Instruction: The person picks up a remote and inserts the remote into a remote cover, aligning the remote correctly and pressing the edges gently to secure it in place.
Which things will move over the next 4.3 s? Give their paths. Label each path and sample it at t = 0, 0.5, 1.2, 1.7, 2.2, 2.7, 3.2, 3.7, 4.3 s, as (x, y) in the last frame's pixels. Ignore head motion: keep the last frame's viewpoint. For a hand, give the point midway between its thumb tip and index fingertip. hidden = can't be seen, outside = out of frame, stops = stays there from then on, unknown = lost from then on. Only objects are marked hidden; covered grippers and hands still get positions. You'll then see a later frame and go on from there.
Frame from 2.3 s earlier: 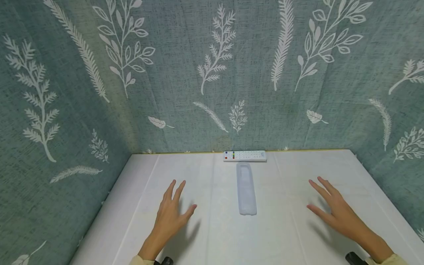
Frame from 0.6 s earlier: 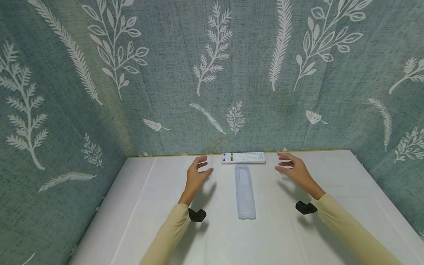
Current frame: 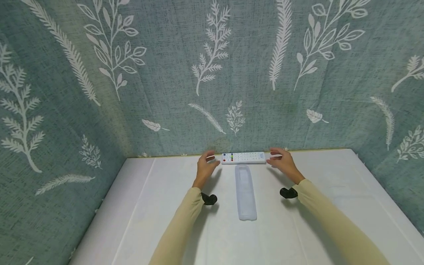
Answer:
left hand: (212, 156) (217, 157) (217, 153) (219, 151) (219, 151) (219, 150) (217, 147) (219, 149) (219, 151)
right hand: (262, 154) (255, 155) (256, 152) (261, 152) (263, 154) (260, 161) (258, 168) (253, 174) (252, 175)

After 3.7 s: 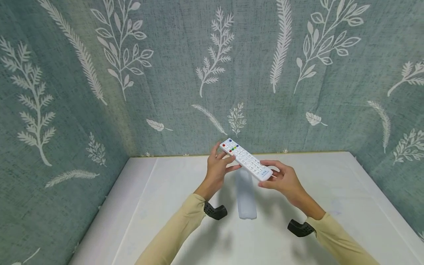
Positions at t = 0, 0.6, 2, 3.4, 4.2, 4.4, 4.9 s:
white remote control: (245, 159) (244, 161) (247, 160) (245, 142) (244, 142) (244, 143) (242, 146)
left hand: (221, 149) (221, 150) (235, 156) (235, 146) (236, 146) (235, 147) (235, 150)
right hand: (254, 173) (253, 173) (246, 158) (244, 144) (244, 141) (243, 142) (241, 144)

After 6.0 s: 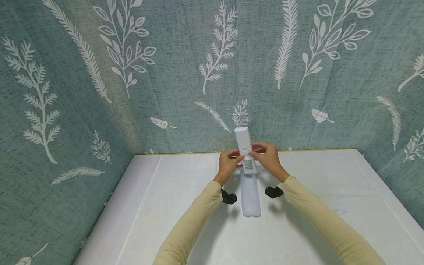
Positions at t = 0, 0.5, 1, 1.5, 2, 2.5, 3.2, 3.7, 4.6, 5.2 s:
left hand: (238, 153) (238, 155) (238, 157) (237, 157) (237, 158) (236, 158) (235, 157) (235, 155) (235, 166) (234, 166)
right hand: (244, 148) (244, 150) (245, 153) (244, 164) (244, 173) (245, 177) (248, 176) (246, 165) stops

